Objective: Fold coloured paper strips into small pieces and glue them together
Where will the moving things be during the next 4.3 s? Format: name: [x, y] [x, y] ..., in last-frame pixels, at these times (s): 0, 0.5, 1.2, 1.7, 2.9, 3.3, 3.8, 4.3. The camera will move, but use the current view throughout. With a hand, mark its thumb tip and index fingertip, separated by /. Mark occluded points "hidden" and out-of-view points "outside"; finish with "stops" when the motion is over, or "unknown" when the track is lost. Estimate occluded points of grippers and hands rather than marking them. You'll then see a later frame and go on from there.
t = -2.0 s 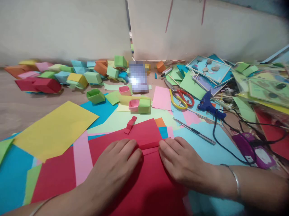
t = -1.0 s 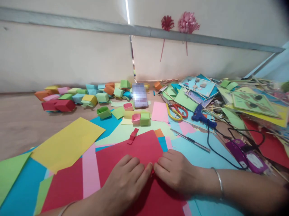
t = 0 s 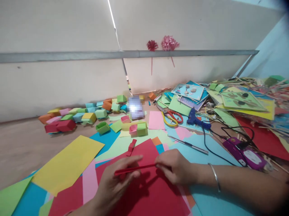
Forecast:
long red paper strip: [137, 168] [132, 171] [133, 179] [129, 175] [129, 146] [133, 145] [139, 144] [134, 145]
left hand: [139, 169]/[141, 166] [152, 187]/[151, 192] [152, 187]/[151, 198] [151, 182]/[153, 191] [144, 162]/[140, 174] [148, 166]/[144, 172] [146, 166]/[141, 177] [148, 165]/[144, 174]
right hand: [157, 164]/[156, 170] [158, 178]/[158, 183] [160, 204]/[156, 204] [158, 193]/[156, 194] [151, 163]/[148, 164] [151, 163]/[153, 162] [148, 167]/[148, 159] [150, 164]/[146, 171]

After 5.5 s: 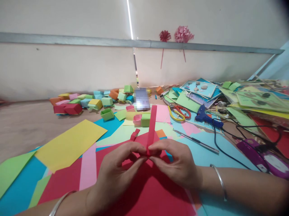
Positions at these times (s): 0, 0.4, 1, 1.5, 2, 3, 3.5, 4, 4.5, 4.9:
long red paper strip: [152, 130] [149, 135] [153, 139] [144, 134] [155, 171] [149, 189] [150, 148] [144, 158] [149, 141] [146, 142]
left hand: [143, 156]/[146, 155] [143, 155]/[146, 161] [151, 158]/[144, 158] [152, 153]/[144, 157] [158, 162]/[149, 163] [151, 155]/[143, 154] [150, 153]/[145, 153] [150, 153]/[143, 154] [152, 154]/[143, 156] [152, 161]/[147, 157]
right hand: [152, 155]/[148, 154] [153, 156]/[146, 157] [154, 159]/[152, 161] [151, 157]/[153, 157] [157, 163]/[156, 161] [156, 158]/[148, 165] [152, 156]/[153, 158] [154, 156]/[154, 161] [150, 158]/[155, 153] [151, 159]/[154, 151]

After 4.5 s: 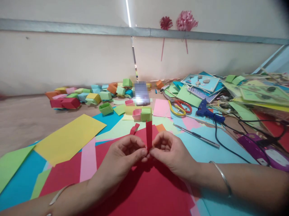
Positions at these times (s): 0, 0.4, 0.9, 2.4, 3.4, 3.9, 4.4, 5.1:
long red paper strip: [149, 136] [146, 137] [149, 169] [150, 165] [149, 149] [148, 148] [149, 152] [151, 151]
left hand: [152, 148]/[143, 151] [152, 156]/[146, 151] [153, 158]/[145, 158] [151, 147]/[147, 147] [148, 151]/[147, 161] [150, 150]/[146, 161] [148, 154]/[150, 162] [151, 155]/[153, 155]
right hand: [150, 152]/[155, 147] [150, 153]/[154, 146] [155, 160]/[155, 161] [155, 149]/[153, 150] [151, 153]/[150, 151] [153, 148]/[152, 153] [152, 155]/[153, 168] [156, 157]/[151, 159]

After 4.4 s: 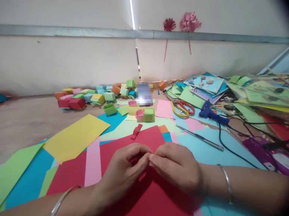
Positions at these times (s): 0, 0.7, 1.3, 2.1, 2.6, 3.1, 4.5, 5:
left hand: [151, 154]/[153, 163] [154, 156]/[156, 156] [151, 154]/[156, 155] [150, 154]/[153, 161] [145, 152]/[155, 154] [148, 149]/[153, 149] [151, 151]/[152, 163] [150, 155]/[149, 162]
right hand: [155, 156]/[156, 168] [159, 158]/[154, 160] [158, 149]/[147, 151] [152, 156]/[153, 153] [150, 157]/[156, 152] [155, 148]/[157, 152] [160, 154]/[158, 160] [151, 162]/[158, 165]

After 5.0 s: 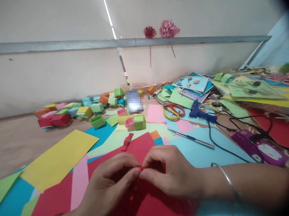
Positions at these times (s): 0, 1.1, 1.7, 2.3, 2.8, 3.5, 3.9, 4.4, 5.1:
long red paper strip: [141, 169] [142, 162] [142, 168] [140, 163] [141, 164] [143, 168] [134, 158] [139, 156] [138, 174]
left hand: [138, 167]/[138, 175] [142, 165]/[140, 167] [142, 168]/[144, 163] [143, 166]/[139, 161] [144, 165]/[143, 165] [142, 170]/[142, 177] [145, 166]/[143, 161] [144, 163]/[137, 172] [144, 170]/[138, 170]
right hand: [140, 176]/[148, 178] [143, 162]/[147, 168] [143, 172]/[146, 176] [147, 162]/[144, 169] [146, 167]/[144, 169] [150, 171]/[157, 173] [145, 155]/[143, 163] [144, 166]/[145, 163] [148, 171]/[145, 169]

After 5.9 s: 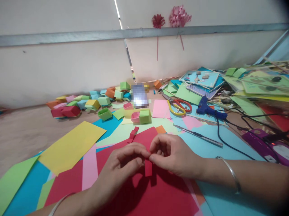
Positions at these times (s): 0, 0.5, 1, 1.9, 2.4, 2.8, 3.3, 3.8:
long red paper strip: [148, 166] [148, 163] [147, 155] [144, 153] [149, 159] [145, 157] [148, 167] [145, 154]
left hand: [146, 160]/[149, 160] [152, 161]/[144, 164] [148, 154]/[143, 156] [148, 156]/[141, 154] [150, 160]/[147, 158] [153, 161]/[143, 155] [150, 166]/[143, 163] [147, 156]/[139, 157]
right hand: [150, 159]/[153, 155] [155, 160]/[152, 169] [152, 154]/[153, 163] [150, 159]/[149, 158] [155, 159]/[152, 161] [152, 160]/[151, 157] [154, 164]/[153, 169] [151, 161]/[151, 171]

